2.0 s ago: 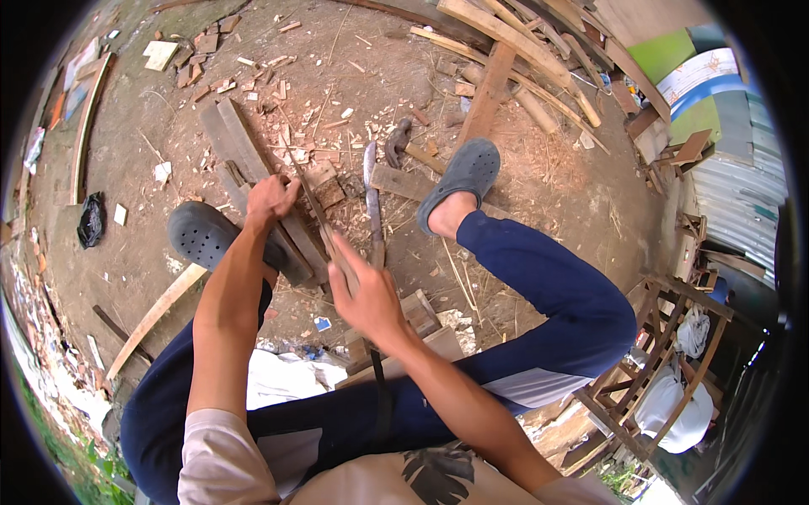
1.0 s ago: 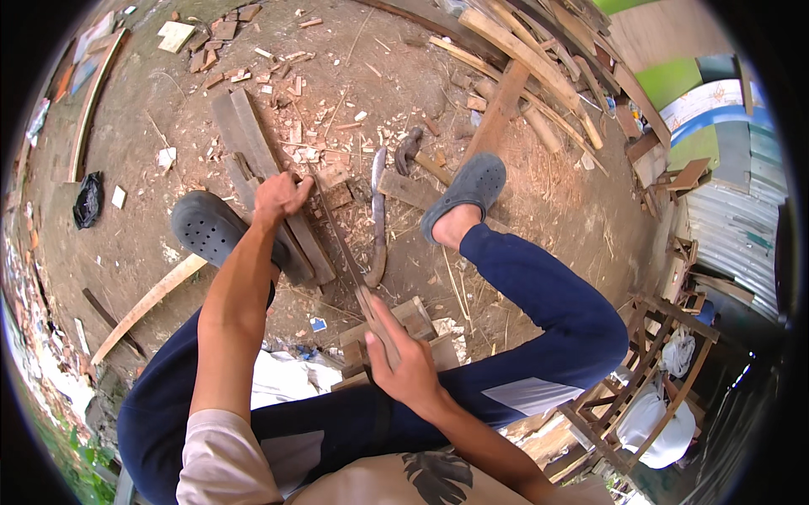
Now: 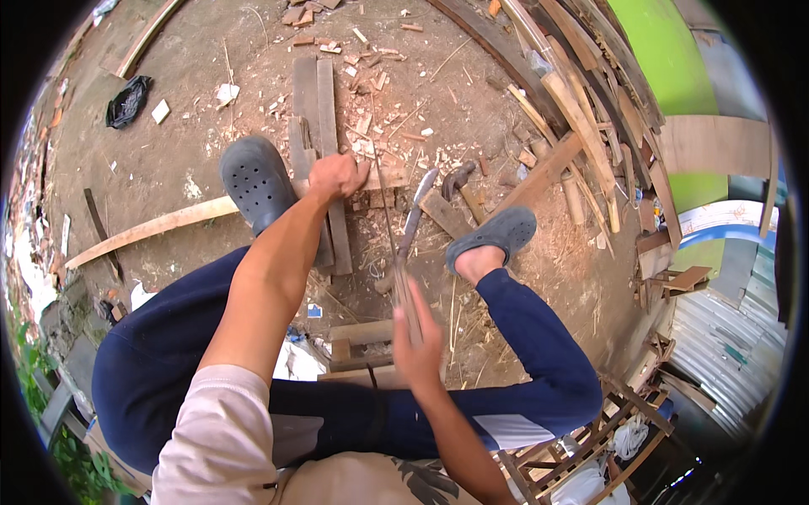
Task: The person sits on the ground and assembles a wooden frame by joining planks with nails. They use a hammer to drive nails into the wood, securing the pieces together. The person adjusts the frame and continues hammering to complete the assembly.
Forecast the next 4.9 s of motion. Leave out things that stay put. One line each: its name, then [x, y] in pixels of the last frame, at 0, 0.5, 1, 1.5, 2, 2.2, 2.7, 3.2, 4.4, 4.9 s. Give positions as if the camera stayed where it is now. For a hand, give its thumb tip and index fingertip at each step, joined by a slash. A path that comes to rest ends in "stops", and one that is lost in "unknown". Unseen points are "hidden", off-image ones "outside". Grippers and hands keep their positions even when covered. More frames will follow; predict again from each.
hand saw with wooden handle: [394, 250] [395, 244] [392, 210] [388, 179] [383, 190] [399, 274] [396, 262] [390, 227] [409, 277] [406, 268]
right hand: [399, 303]/[410, 270] [394, 296]/[407, 264] [395, 260]/[406, 234] [391, 233]/[404, 209] [384, 240]/[396, 216] [399, 330]/[416, 294] [398, 315]/[409, 286] [390, 287]/[402, 258] [411, 332]/[425, 295] [408, 325]/[420, 286]

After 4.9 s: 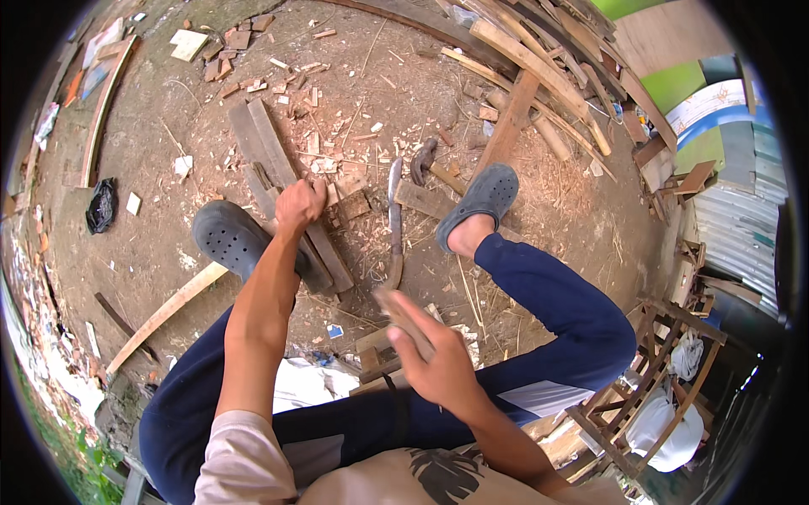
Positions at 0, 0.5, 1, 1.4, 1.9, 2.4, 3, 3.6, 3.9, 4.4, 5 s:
hand saw with wooden handle: [374, 280] [387, 296] [416, 276] [416, 265] [381, 265] [365, 245] [374, 265] [340, 195] [382, 280] [374, 261] [336, 181]
left hand: [319, 179]/[304, 197] [312, 171]/[301, 185] [331, 177]/[319, 182] [345, 200]/[315, 174] [335, 210]/[313, 199] [333, 213]/[313, 201] [330, 212]/[313, 200] [332, 208]/[312, 200] [329, 215]/[311, 205] [328, 211]/[314, 201] [333, 207]/[314, 202]
right hand: [393, 334]/[394, 292] [406, 356]/[415, 314] [453, 349]/[460, 310] [447, 333]/[454, 294] [418, 336]/[420, 298] [392, 306]/[387, 263] [396, 318]/[390, 273] [370, 258]/[366, 217] [406, 339]/[401, 294] [396, 306]/[389, 262] [365, 248]/[363, 208]

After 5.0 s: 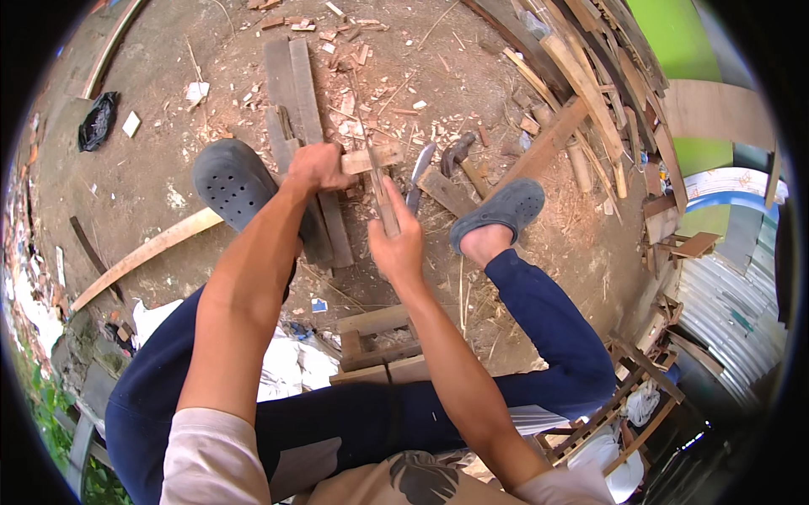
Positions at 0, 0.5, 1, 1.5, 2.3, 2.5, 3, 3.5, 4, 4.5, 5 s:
hand saw with wooden handle: [370, 154] [372, 163] [382, 215] [387, 242] [373, 167] [402, 270] [398, 270] [395, 246] [386, 198] [377, 160] [373, 155]
right hand: [386, 234]/[392, 190] [386, 243]/[397, 198] [396, 279]/[403, 231] [405, 308]/[409, 261] [393, 249]/[401, 205] [421, 346]/[424, 299] [414, 343]/[421, 297] [403, 308]/[414, 257] [396, 285]/[405, 230] [386, 247]/[398, 197] [393, 237]/[398, 192]

